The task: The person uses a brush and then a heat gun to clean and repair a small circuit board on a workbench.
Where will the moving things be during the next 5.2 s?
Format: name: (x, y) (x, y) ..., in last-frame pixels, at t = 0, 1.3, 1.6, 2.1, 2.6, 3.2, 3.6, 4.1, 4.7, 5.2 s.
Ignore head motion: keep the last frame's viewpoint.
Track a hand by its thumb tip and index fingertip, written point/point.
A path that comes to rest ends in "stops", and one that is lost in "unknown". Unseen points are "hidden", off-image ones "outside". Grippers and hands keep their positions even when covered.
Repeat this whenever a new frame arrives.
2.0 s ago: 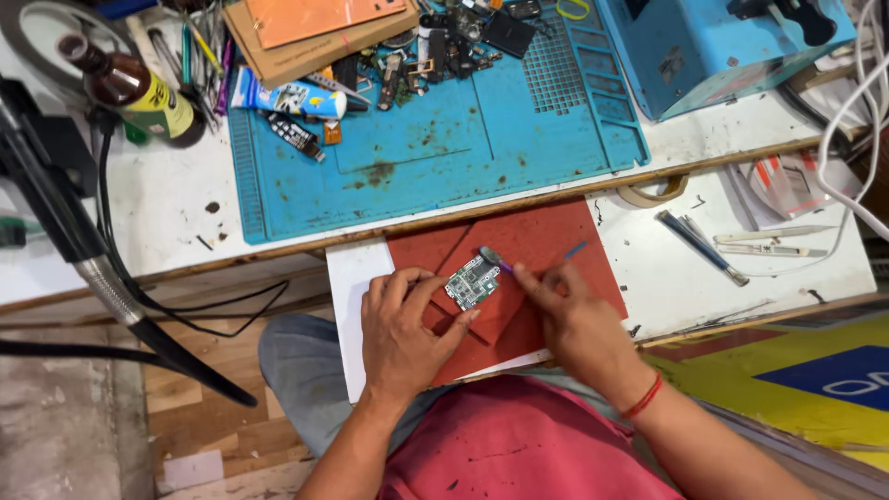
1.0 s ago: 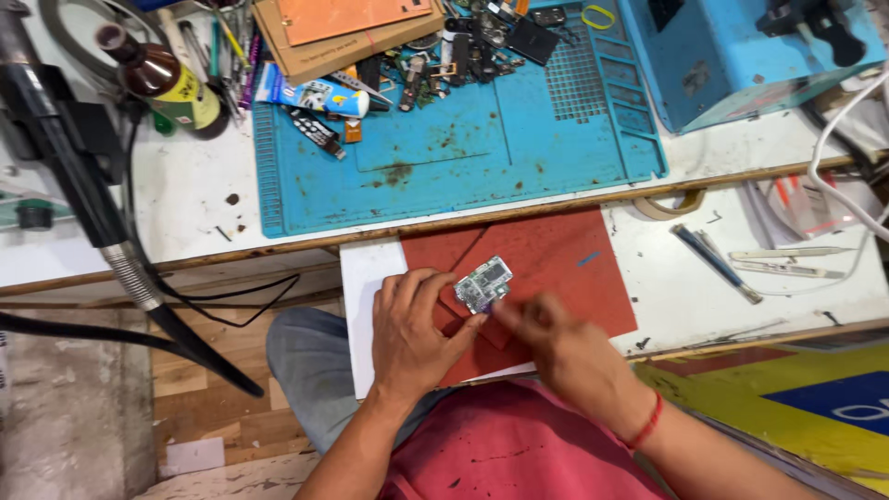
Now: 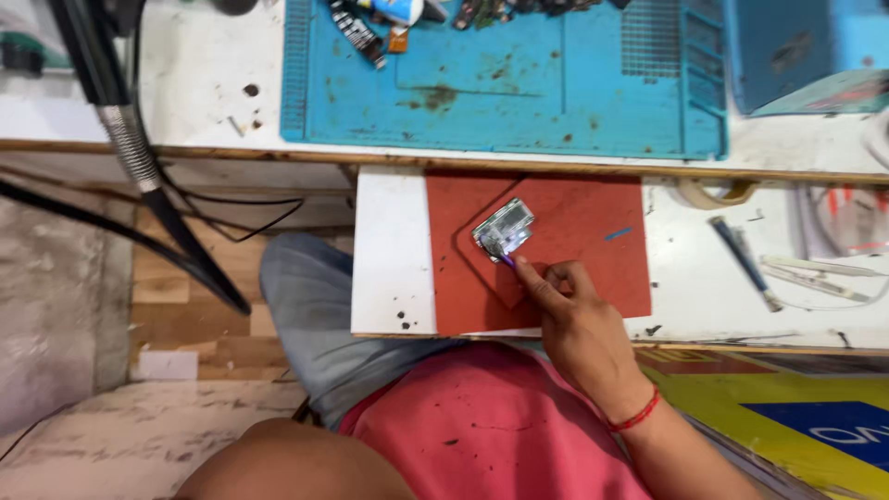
purple toothbrush: (508, 260) (515, 253) (524, 239) (530, 239) (542, 232) (514, 248) (535, 226) (527, 241) (529, 244) (547, 234)
left hand: (500, 409)/(483, 387) (506, 262)/(494, 213) (511, 260)/(495, 213) (512, 260)/(496, 216) (508, 261)/(491, 218) (507, 259)/(489, 217) (507, 262)/(488, 223) (509, 264)/(489, 223) stops
right hand: (551, 300)/(523, 259) (577, 291)/(534, 244) (570, 284)/(534, 237) (570, 288)/(538, 237) (571, 286)/(543, 237) (572, 284)/(534, 241) (578, 275)/(546, 226) (580, 278)/(547, 227) (568, 291)/(537, 245) (577, 294)/(548, 246)

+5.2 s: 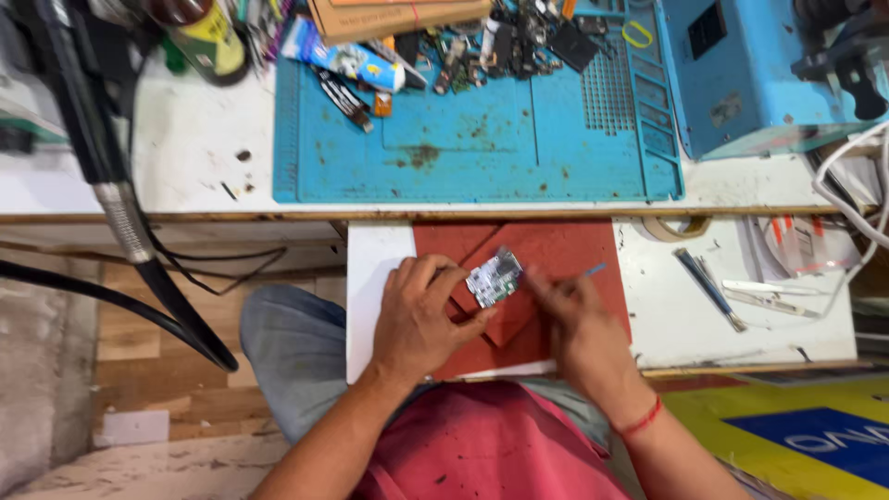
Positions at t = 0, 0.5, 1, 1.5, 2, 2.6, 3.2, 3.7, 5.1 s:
purple toothbrush: (522, 275) (529, 264) (495, 274) (530, 272) (515, 292) (512, 287) (507, 285) (516, 276) (495, 288)
right hand: (555, 330)/(524, 287) (564, 316)/(527, 274) (535, 316)/(502, 281) (564, 325)/(529, 281) (556, 334)/(518, 292) (557, 321)/(520, 277) (552, 335)/(512, 288) (554, 334)/(510, 288) (552, 316)/(512, 277)

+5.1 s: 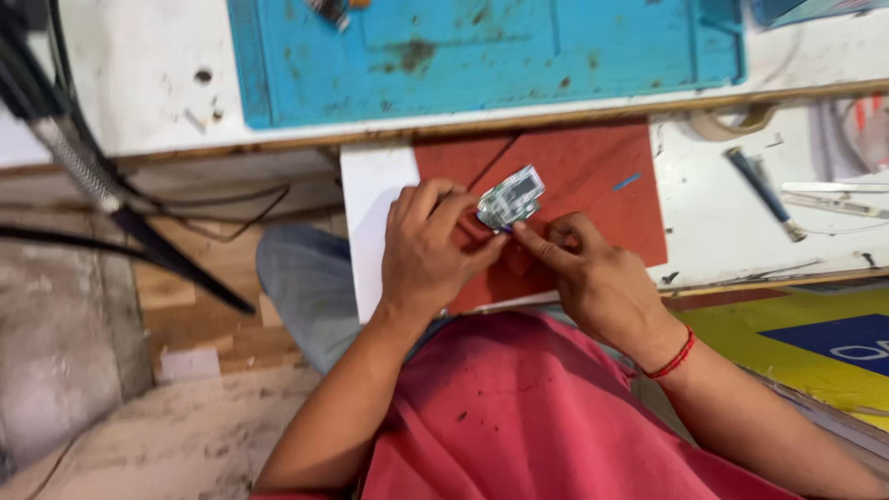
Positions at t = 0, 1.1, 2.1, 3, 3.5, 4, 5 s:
purple toothbrush: (506, 228) (518, 212) (513, 231) (515, 232) (523, 220) (532, 211) (529, 209)
small circuit board: (510, 199) (505, 205) (511, 204) (499, 210) (504, 211) (500, 214) (504, 207)

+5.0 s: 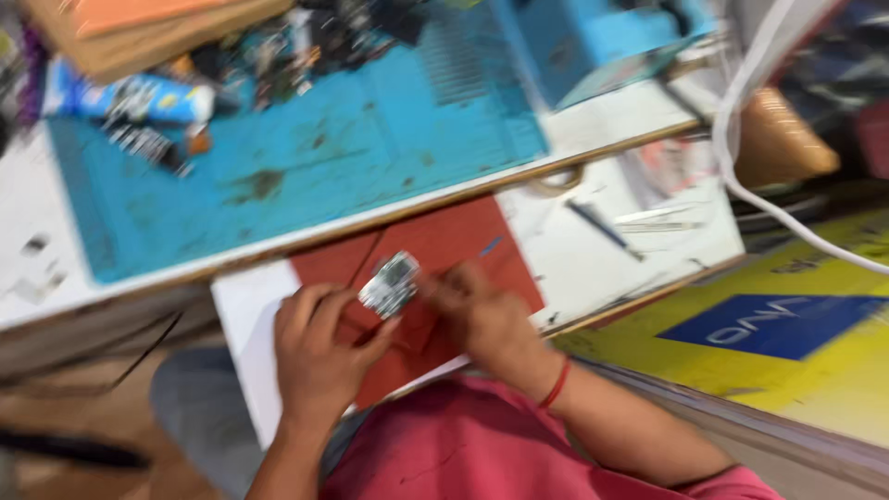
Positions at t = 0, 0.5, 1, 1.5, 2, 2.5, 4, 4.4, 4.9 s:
purple toothbrush: (414, 282) (421, 276) (419, 286) (423, 274) (422, 268) (414, 256) (399, 266) (405, 309) (404, 307)
right hand: (455, 319)/(414, 285) (468, 312)/(424, 280) (473, 318)/(423, 287) (471, 319)/(423, 285) (473, 312)/(425, 283) (466, 299)/(425, 261) (450, 309)/(409, 278) (457, 329)/(408, 300) (465, 335)/(414, 304)

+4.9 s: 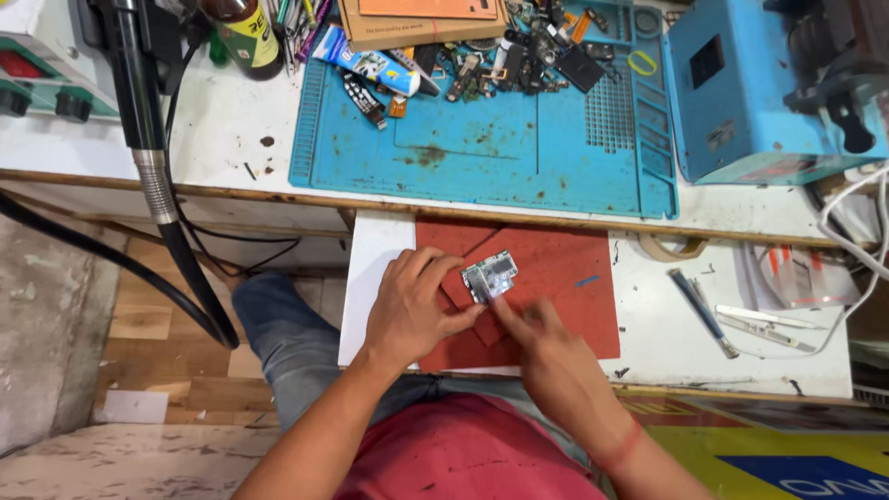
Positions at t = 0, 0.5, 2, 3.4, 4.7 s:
purple toothbrush: (490, 297) (485, 275) (492, 292) (487, 292) (510, 271)
right hand: (534, 344)/(500, 298) (530, 333)/(501, 291) (526, 325)/(502, 286) (532, 334)/(498, 287) (535, 323)/(515, 277)

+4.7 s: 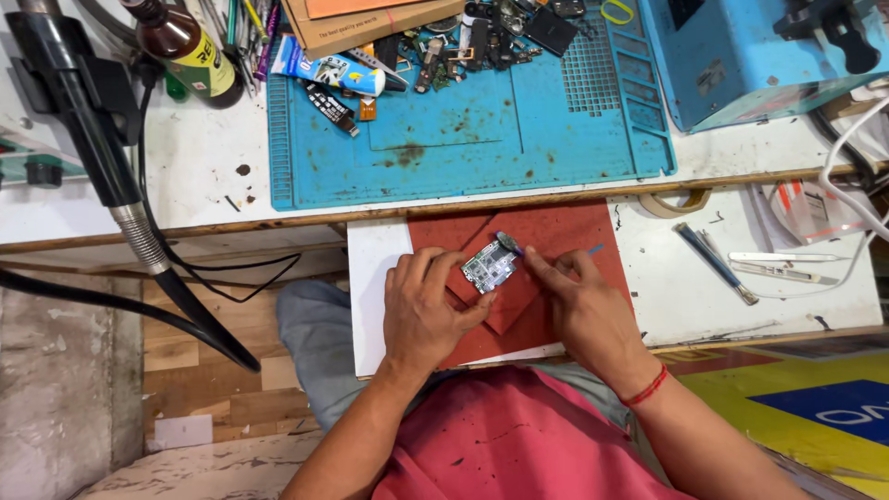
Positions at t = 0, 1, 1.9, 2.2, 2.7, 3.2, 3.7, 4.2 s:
purple toothbrush: (520, 251) (476, 290) (470, 295) (458, 282) (454, 278) (463, 277) (505, 283) (527, 261)
left hand: (490, 297)/(460, 259) (448, 317)/(469, 291) (447, 318)/(461, 298) (443, 304)/(450, 289) (436, 311)/(443, 287) (453, 303)/(455, 282) (480, 298)/(459, 262) (477, 294)/(454, 256)
right hand: (554, 299)/(526, 257) (518, 280)/(497, 225) (518, 282)/(503, 242) (520, 287)/(504, 249) (519, 279)/(507, 251) (524, 271)/(512, 242) (545, 335)/(523, 291) (561, 314)/(530, 267)

